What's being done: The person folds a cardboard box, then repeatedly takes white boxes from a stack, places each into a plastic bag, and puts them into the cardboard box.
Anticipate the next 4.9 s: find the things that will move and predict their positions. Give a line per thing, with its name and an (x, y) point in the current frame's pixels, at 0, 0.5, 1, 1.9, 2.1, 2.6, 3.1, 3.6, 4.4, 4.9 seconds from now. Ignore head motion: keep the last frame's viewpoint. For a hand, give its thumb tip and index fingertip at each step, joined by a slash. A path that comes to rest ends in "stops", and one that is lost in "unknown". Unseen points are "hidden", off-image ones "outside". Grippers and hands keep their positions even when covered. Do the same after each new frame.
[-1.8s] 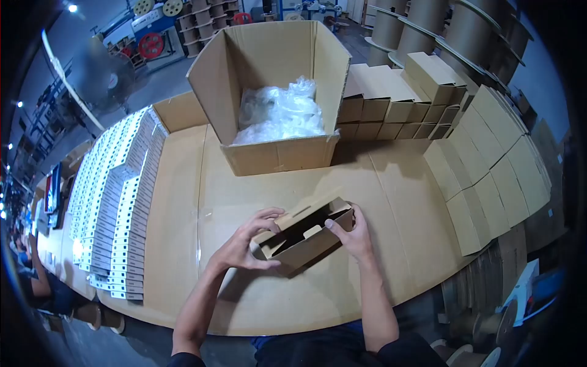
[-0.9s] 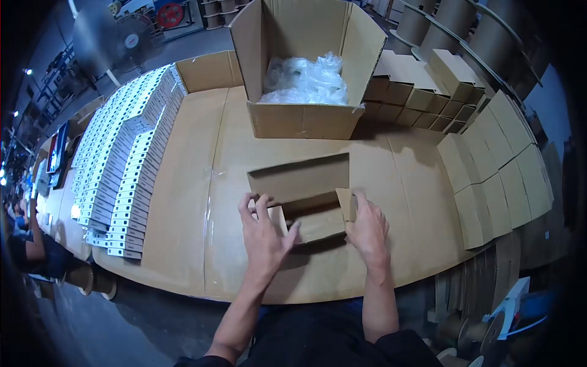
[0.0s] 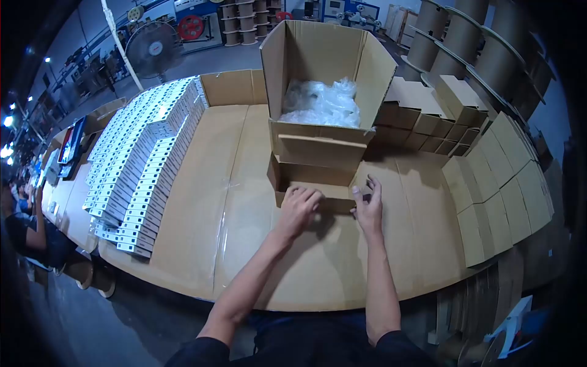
small brown cardboard box: (315, 182) (313, 156) stops
small white box with logo: hidden hidden (160, 129) (310, 206) (312, 202) (311, 204) (323, 200) (335, 198) (331, 202) (329, 194)
clear plastic bag: hidden hidden hidden hidden hidden hidden (302, 160) (307, 208) (308, 204) (314, 210)
left hand: (316, 204)/(320, 200) (291, 167)/(287, 154) (155, 129)/(157, 118) (313, 127)/(309, 118) (332, 100)/(329, 86) (334, 92)/(329, 88) (299, 157)/(301, 147) (298, 191)/(296, 206) (293, 195)/(294, 198) (299, 196)/(300, 207)
right hand: (355, 190)/(367, 180) (363, 204)/(369, 193) (329, 215)/(331, 203) (307, 203)/(312, 196) (311, 197)/(313, 191) (311, 199)/(314, 190) (323, 202)/(318, 199) (342, 189)/(334, 199) (340, 194)/(328, 197) (324, 198)/(323, 200)

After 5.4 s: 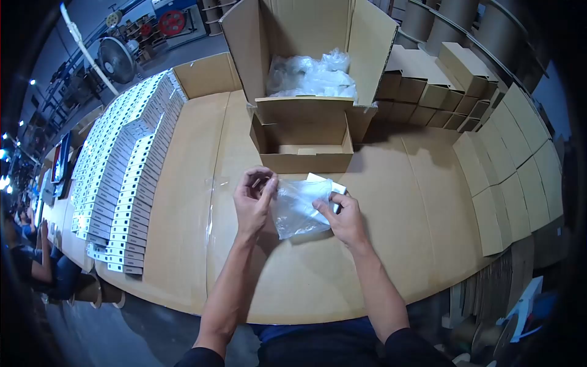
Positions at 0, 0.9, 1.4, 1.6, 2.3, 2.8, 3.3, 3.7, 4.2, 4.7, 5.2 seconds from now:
small white box with logo: (326, 194) (322, 202) (352, 174) (341, 154) (333, 177) (343, 170) (309, 183) (301, 190) (299, 189) (301, 197) (304, 208)
clear plastic bag: (301, 208) (298, 209) (301, 200) (313, 207) (310, 207) (314, 208) (312, 216) (300, 217) (302, 201) (300, 194) (302, 205)
left hand: (276, 181)/(271, 171) (297, 174)/(297, 170) (305, 209)/(292, 183) (312, 215)/(302, 191) (308, 213)/(301, 193) (311, 214)/(305, 198) (312, 216)/(308, 199) (294, 195)/(298, 196) (270, 181)/(284, 169) (266, 180)/(275, 162) (291, 198)/(289, 202)
right hand: (313, 204)/(320, 205) (310, 214)/(318, 210) (359, 179)/(357, 160) (351, 166)/(371, 143) (344, 175)/(356, 164) (350, 165)/(360, 154) (314, 171)/(322, 161) (327, 170)/(326, 168) (324, 184)/(323, 183) (312, 192)/(313, 180) (321, 214)/(320, 209)

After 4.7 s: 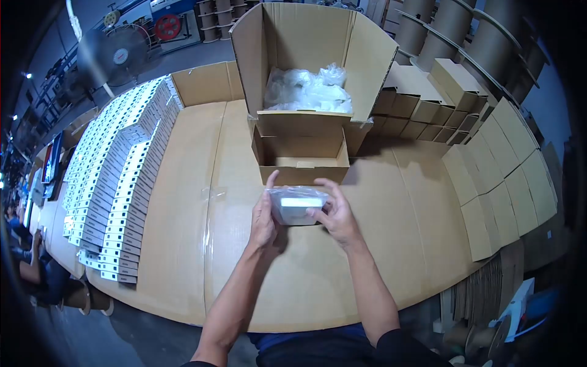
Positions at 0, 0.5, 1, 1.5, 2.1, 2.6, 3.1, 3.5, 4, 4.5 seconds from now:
small white box with logo: (300, 208) (303, 219) (301, 228) (330, 144) (344, 146) (338, 152) stops
clear plastic bag: (299, 206) (301, 216) (296, 225) (330, 140) (344, 143) (337, 151) stops
small white box with logo: hidden hidden hidden hidden hidden hidden (130, 134) (133, 134) (160, 158) (291, 212)
left hand: (267, 191)/(275, 174) (291, 209)/(288, 213) (291, 219)/(283, 205) (262, 201)/(253, 176) (272, 165)/(266, 162) (196, 164)/(191, 141) (126, 134)/(127, 127) (128, 134)/(131, 126) (161, 176)/(155, 168) (312, 90)/(306, 87)
right hand: (312, 203)/(312, 192) (321, 224)/(321, 220) (320, 234)/(319, 225) (338, 161)/(344, 152) (346, 151)/(351, 146) (328, 169)/(342, 149) (326, 191)/(341, 157) (253, 252)/(247, 218) (221, 221)/(224, 199) (293, 211)/(293, 198)

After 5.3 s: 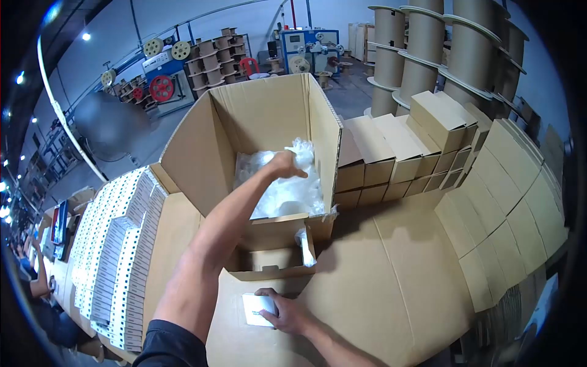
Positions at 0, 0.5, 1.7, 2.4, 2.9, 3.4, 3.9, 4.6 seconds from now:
small white box with logo: (260, 310) (260, 312) (282, 301) (284, 305) (286, 301) (286, 299) (282, 304) (251, 287)
clear plastic bag: (296, 154) (266, 160) (263, 323) (264, 320) (266, 303) (268, 322) (256, 318) (266, 313)
left hand: (305, 180)/(293, 158) (275, 153)/(274, 157) (257, 304)/(254, 308) (250, 312)/(252, 307) (239, 302)/(236, 299) (275, 325)/(268, 315) (237, 300)/(220, 279) (266, 320)/(261, 300)
right hand: (261, 312)/(260, 295) (262, 317)/(261, 298) (277, 315)/(279, 313) (288, 303)/(283, 305) (278, 307)/(281, 313) (278, 316)/(285, 312) (268, 326)/(281, 320) (266, 298)/(281, 285)

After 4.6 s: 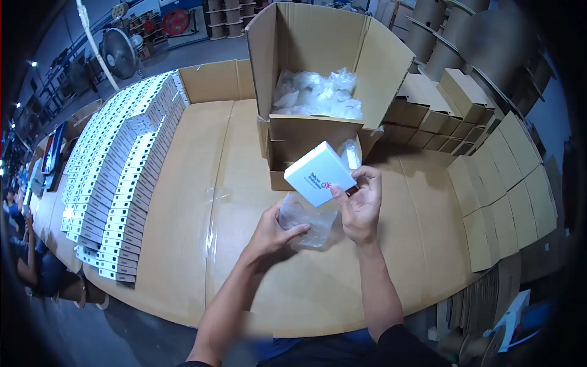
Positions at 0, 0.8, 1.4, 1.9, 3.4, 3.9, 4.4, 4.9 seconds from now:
small white box with logo: (319, 174) (330, 191) (298, 199) (302, 207) (303, 247) (313, 229) (344, 149) (340, 161)
clear plastic bag: (307, 222) (305, 221) (296, 221) (301, 211) (299, 245) (308, 227) (344, 147) (339, 160)
left hand: (308, 229)/(301, 207) (307, 225)/(300, 205) (286, 200)/(292, 197) (277, 198)/(283, 181) (287, 226)/(277, 232) (291, 241)/(290, 210) (156, 115)/(154, 107) (136, 122)/(136, 108)
right hand: (334, 187)/(353, 172) (344, 193)/(358, 181) (328, 201)/(332, 192) (327, 207)/(328, 203) (321, 257)/(318, 244) (329, 237)/(331, 228) (350, 159)/(356, 155) (350, 167)/(353, 166)

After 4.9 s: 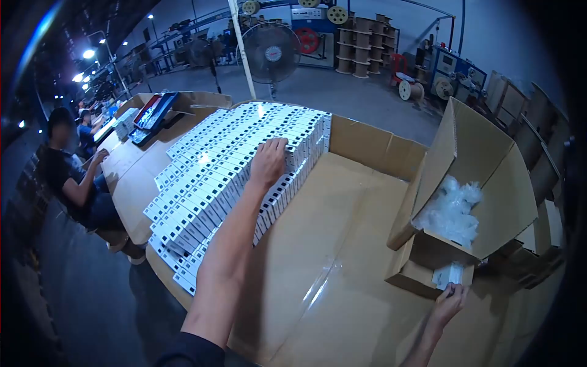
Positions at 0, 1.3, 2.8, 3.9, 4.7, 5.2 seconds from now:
small white box with logo: (285, 154) (412, 311) (449, 319) (436, 318) (410, 326) (408, 328)
clear plastic bag: hidden (435, 196) (468, 211) (410, 322) (400, 326) (412, 325)
left hand: (281, 156)/(286, 142) (433, 194)/(433, 193) (472, 196)/(470, 190) (405, 313)/(406, 307) (409, 319)/(411, 314) (425, 330)/(432, 313)
right hand: (451, 286)/(453, 286) (413, 313)/(421, 300) (436, 333)/(442, 324) (420, 329)/(422, 329) (404, 333)/(403, 334) (406, 333)/(400, 331)

